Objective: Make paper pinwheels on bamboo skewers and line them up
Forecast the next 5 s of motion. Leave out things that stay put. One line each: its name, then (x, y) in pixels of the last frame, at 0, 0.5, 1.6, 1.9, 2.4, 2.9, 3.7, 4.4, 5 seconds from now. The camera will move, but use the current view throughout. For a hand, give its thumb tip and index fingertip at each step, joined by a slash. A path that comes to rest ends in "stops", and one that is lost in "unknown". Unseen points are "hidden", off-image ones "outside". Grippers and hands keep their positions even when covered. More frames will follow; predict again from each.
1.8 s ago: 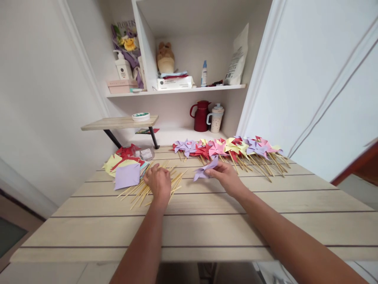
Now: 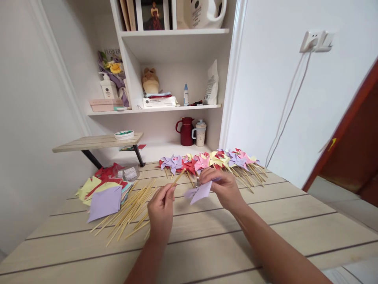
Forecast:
purple paper pinwheel: (200, 192) (195, 198) (199, 195) (199, 195) (199, 195) (200, 196) (199, 196) (201, 194) (197, 180)
bamboo skewer: (175, 181) (182, 184) (190, 191) (191, 191) (192, 191) (193, 191) (191, 191) (193, 193) (186, 189)
left hand: (173, 188)/(175, 185) (179, 193)/(184, 200) (182, 202)/(188, 201) (183, 202)/(188, 200) (185, 201)/(189, 201) (185, 200)/(188, 199) (182, 199)/(185, 196) (185, 200)/(188, 196) (182, 194)/(185, 191)
right hand: (203, 183)/(203, 183) (199, 188)/(197, 189) (203, 186)/(203, 186) (203, 186)/(203, 186) (204, 187)/(202, 186) (205, 188)/(203, 186) (202, 187)/(202, 173) (205, 186)/(204, 182) (201, 180)/(202, 168)

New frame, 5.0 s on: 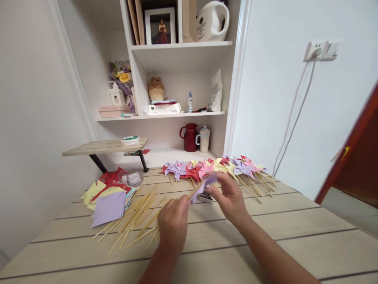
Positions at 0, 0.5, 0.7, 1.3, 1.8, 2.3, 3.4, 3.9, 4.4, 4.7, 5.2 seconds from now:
purple paper pinwheel: (203, 188) (174, 177) (167, 178) (172, 177) (171, 179) (185, 165) (176, 167) (177, 169) stops
bamboo skewer: (191, 196) (175, 203) (169, 205) (177, 205) (180, 202) (192, 185) (183, 187) stops
left hand: (187, 202)/(190, 199) (176, 190)/(179, 200) (171, 190)/(173, 197) (177, 192)/(182, 190) (179, 193)/(182, 192) (172, 191)/(177, 190) (174, 193)/(178, 199) (190, 211)/(192, 220) (189, 212)/(192, 222) (188, 212)/(192, 222) (186, 213)/(189, 219)
right hand: (207, 188)/(207, 175) (210, 176)/(209, 169) (193, 190)/(195, 199) (177, 210)/(179, 213) (180, 206)/(183, 212) (191, 191)/(192, 197) (182, 190)/(183, 195) unknown

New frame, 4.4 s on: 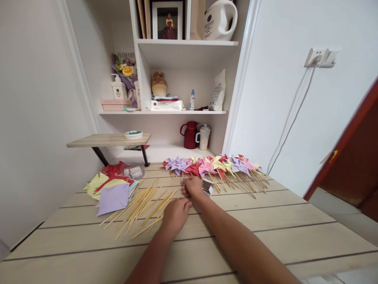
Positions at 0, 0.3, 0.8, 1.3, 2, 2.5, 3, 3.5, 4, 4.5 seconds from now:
small box of pins: (208, 186) (208, 186) (208, 186) (204, 189) (208, 191) stops
left hand: (190, 204)/(193, 213) (189, 204)/(192, 213) (187, 205)/(189, 210) (197, 211)/(199, 217) (196, 209)/(197, 216) (197, 210)/(199, 215) (163, 194)/(168, 192) (92, 219)/(94, 205) (102, 212)/(113, 209) (102, 207)/(107, 207)

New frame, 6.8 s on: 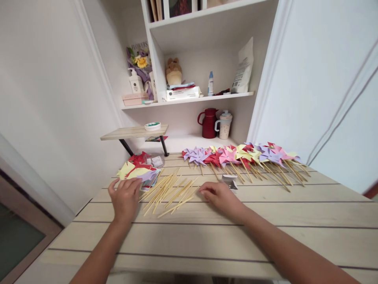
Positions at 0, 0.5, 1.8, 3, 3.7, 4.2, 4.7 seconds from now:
purple paper square: (148, 176) (204, 179) (209, 184) (204, 179) (204, 181) (241, 151) (258, 143)
purple paper square: hidden hidden hidden (164, 162) (133, 178) (132, 182) (132, 182)
left hand: (140, 182)/(144, 181) (196, 191)/(206, 189) (198, 187)/(198, 182) (153, 164)/(152, 167) (122, 176)/(119, 181) (166, 153)/(169, 152) (209, 183)/(215, 176)
right hand: (203, 193)/(200, 197) (210, 172)/(203, 179) (208, 177)/(209, 183) (212, 177)/(214, 167) (212, 176)/(213, 169) (246, 155)/(251, 152) (259, 150)/(260, 149)

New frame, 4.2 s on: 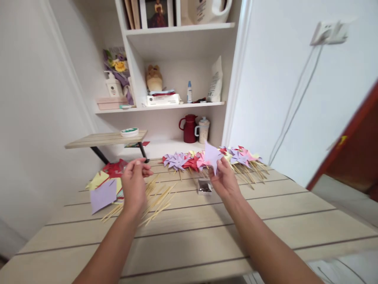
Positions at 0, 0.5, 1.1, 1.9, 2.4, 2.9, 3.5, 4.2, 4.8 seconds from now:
purple paper square: (212, 157) (225, 149) (231, 152) (188, 176) (182, 188) (175, 175) (176, 179) (180, 175) (183, 174)
left hand: (141, 161)/(145, 161) (187, 189)/(192, 182) (194, 201)/(207, 190) (163, 174)/(179, 176) (180, 179)/(184, 176) (170, 175)/(171, 169) (170, 176)/(175, 171) (177, 176)/(179, 169) (186, 181)/(183, 172)
right hand: (216, 161)/(221, 157) (227, 156)/(229, 154) (230, 156)/(234, 155) (196, 172)/(200, 160) (190, 180)/(189, 169) (192, 179)/(190, 166) (186, 186)/(181, 184) (186, 181)/(187, 188) (187, 180)/(188, 187)

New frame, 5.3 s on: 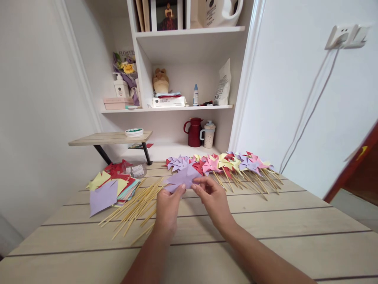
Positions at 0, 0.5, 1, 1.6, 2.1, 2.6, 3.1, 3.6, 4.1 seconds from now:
purple paper square: (183, 178) (183, 186) (191, 189) (201, 176) (195, 181) (195, 183) (184, 180) (180, 179) (181, 178)
left hand: (187, 184)/(185, 181) (180, 188)/(185, 184) (184, 190)/(192, 186) (173, 176)/(183, 177) (192, 186)/(193, 187) (193, 187)/(190, 182) (183, 182)/(181, 183) (178, 181)/(177, 180) (183, 183)/(182, 183)
right hand: (194, 184)/(195, 184) (193, 188)/(195, 169) (195, 187)/(193, 186) (201, 179)/(200, 178) (195, 184)/(196, 182) (195, 185)/(196, 183) (195, 183)/(195, 172) (191, 193)/(184, 187) (190, 189)/(189, 192)

